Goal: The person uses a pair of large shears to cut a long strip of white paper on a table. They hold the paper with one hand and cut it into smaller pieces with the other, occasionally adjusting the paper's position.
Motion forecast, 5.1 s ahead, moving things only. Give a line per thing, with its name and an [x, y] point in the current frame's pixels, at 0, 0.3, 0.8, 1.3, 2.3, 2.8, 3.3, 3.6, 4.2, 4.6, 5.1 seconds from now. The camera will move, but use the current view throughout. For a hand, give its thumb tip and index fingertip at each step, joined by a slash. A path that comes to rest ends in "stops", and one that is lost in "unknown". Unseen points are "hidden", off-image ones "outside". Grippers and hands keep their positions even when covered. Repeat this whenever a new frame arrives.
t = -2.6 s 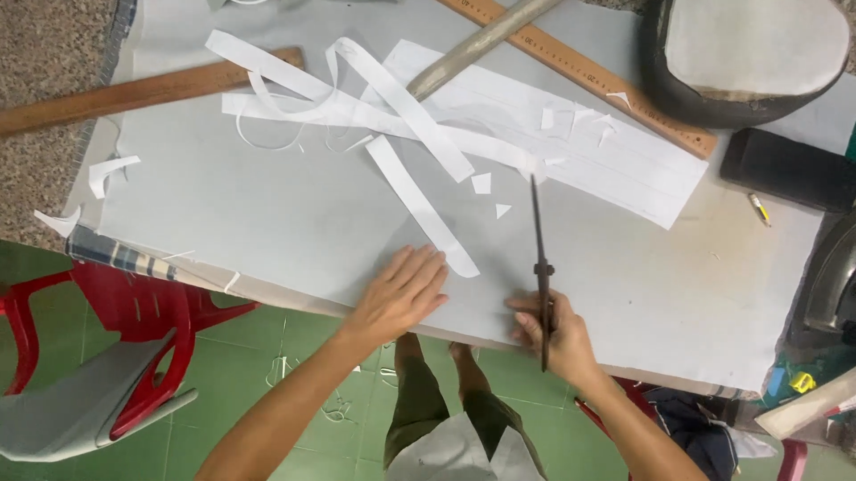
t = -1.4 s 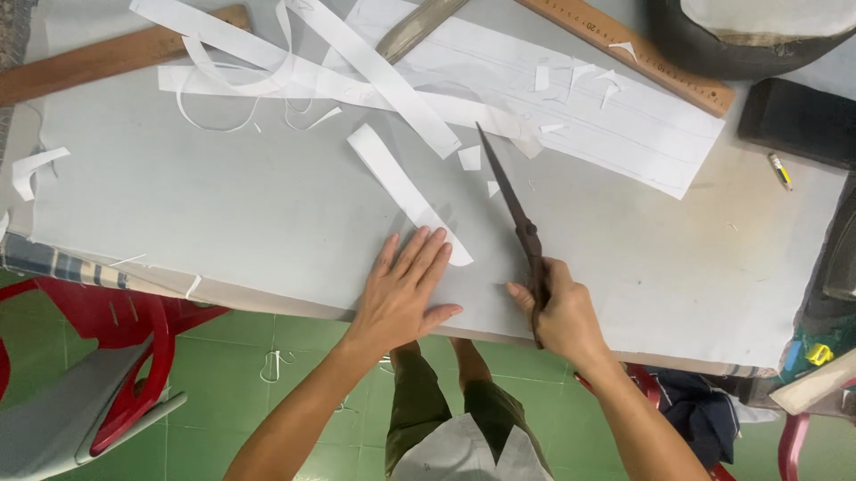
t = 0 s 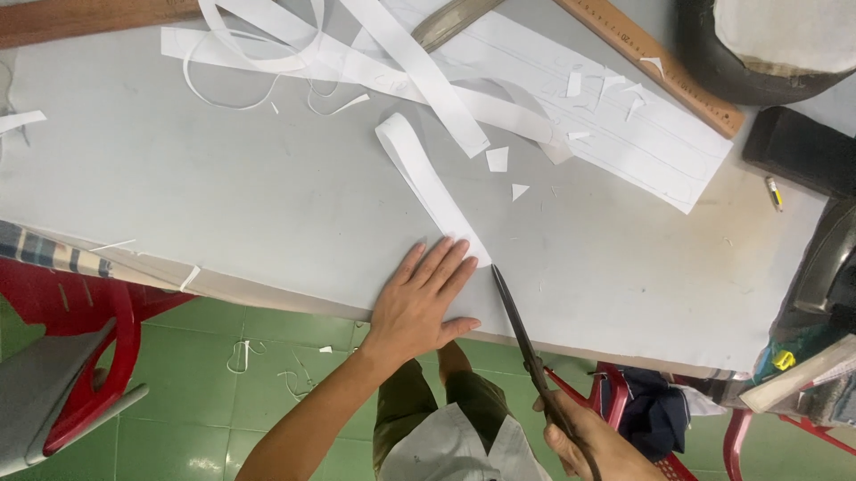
large dark shears: [532, 362] [525, 347] [525, 345] [525, 347] [526, 343] [529, 345] [525, 343] [528, 344] [529, 334] stops
right hand: [543, 424]/[527, 413] [531, 406]/[522, 380] [528, 404]/[524, 377] [530, 408]/[524, 391] [527, 403]/[528, 392] [534, 406]/[531, 394] [527, 403]/[527, 393] [529, 403]/[532, 395] [536, 395]/[538, 393] stops

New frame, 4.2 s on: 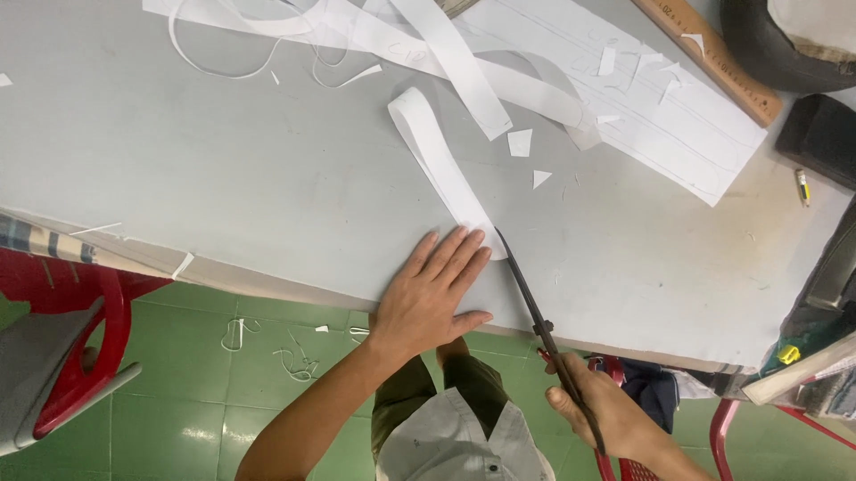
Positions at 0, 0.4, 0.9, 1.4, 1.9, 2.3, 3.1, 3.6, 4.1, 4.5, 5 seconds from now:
large dark shears: [542, 327] [541, 326] [544, 325] [543, 320] [546, 318] [546, 318] [534, 303] [532, 301] [534, 302] [526, 288] [524, 286]
left hand: [497, 313]/[489, 245] [497, 314]/[490, 247] [497, 312]/[489, 246] [498, 314]/[486, 244] [497, 313]/[486, 243] [497, 313]/[487, 243] [491, 295]/[473, 223] [483, 288]/[469, 216] stops
right hand: [548, 391]/[549, 387] [545, 389]/[545, 379] [551, 387]/[546, 381] [548, 381]/[553, 379] [552, 376]/[559, 377] [554, 377]/[560, 379] [541, 363]/[553, 365] [540, 362]/[546, 357] [541, 360]/[552, 366] [535, 347]/[541, 349] [532, 348]/[536, 344]

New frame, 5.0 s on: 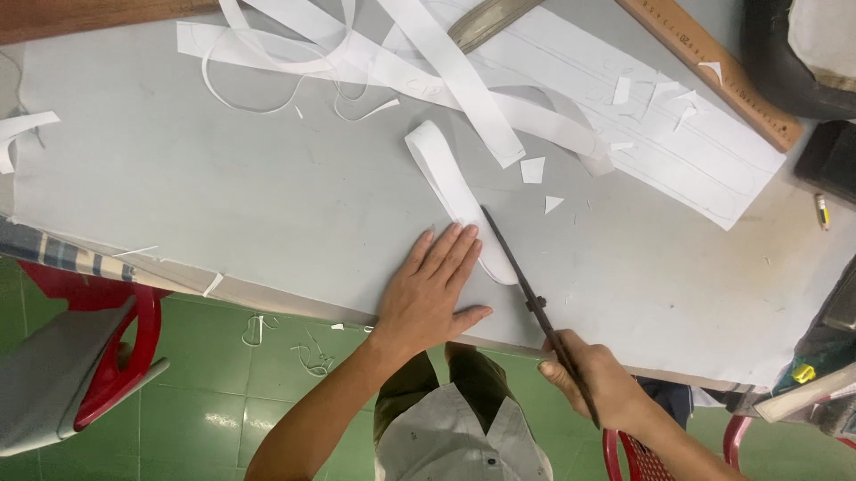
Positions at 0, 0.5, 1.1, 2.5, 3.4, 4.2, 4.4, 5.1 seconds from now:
large dark shears: [535, 305] [552, 211] [550, 210] [549, 211] [564, 332] [545, 365] [543, 359] [544, 356]
left hand: [495, 308]/[481, 238] [499, 320]/[501, 259] [498, 320]/[505, 259] [484, 300]/[481, 238] [500, 326]/[496, 270] stops
right hand: [542, 367]/[546, 361] [529, 272]/[555, 264] [510, 272]/[556, 260] [508, 274]/[556, 261] [561, 403]/[558, 370] [554, 432]/[539, 413] [546, 423]/[538, 408] [544, 416]/[544, 403]

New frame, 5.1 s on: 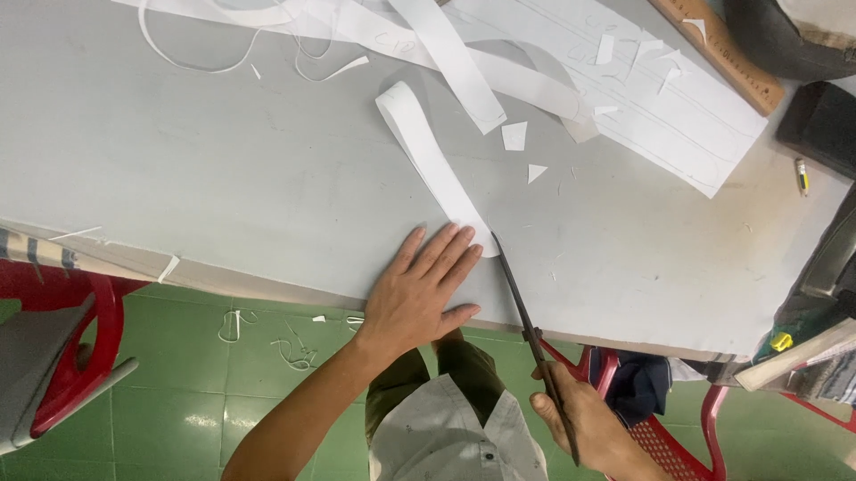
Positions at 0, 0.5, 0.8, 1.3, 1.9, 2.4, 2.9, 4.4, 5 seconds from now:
large dark shears: [531, 335] [535, 334] [538, 333] [537, 331] [540, 330] [538, 320] [539, 318] [576, 274] [572, 270]
folded white paper strip: [433, 170] [433, 170] [433, 169] [434, 169] [433, 169] [434, 170] [434, 170] [438, 176] [382, 120]
left hand: [484, 304]/[481, 244] [483, 304]/[480, 244] [483, 303]/[480, 245] [483, 303]/[480, 244] [484, 303]/[480, 243] [483, 303]/[477, 241] [483, 303]/[477, 240] [452, 227]/[492, 205] [384, 94]/[373, 91]
right hand: [532, 396]/[532, 383] [538, 398]/[538, 384] [546, 398]/[540, 381] [541, 394]/[541, 381] [549, 392]/[541, 378] [544, 385]/[542, 370] [546, 379]/[554, 380] [558, 334]/[568, 331] [553, 327]/[569, 328]

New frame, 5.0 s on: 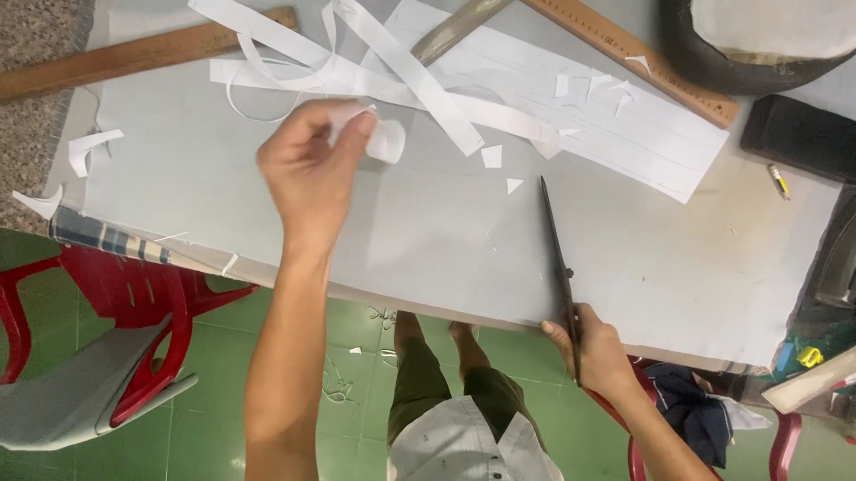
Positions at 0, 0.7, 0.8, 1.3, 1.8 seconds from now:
large dark shears: [563, 274] [551, 313] [535, 345] [506, 334] [503, 328]
folded white paper strip: [366, 132] [408, 204] stops
left hand: [367, 116]/[358, 113] [456, 310]/[437, 252] [457, 307]/[439, 249] [453, 302]/[437, 247] [452, 302]/[437, 247]
right hand: [547, 325]/[566, 329] [547, 373]/[551, 358] [539, 408]/[543, 388] [512, 389]/[510, 384] [504, 384]/[509, 377]

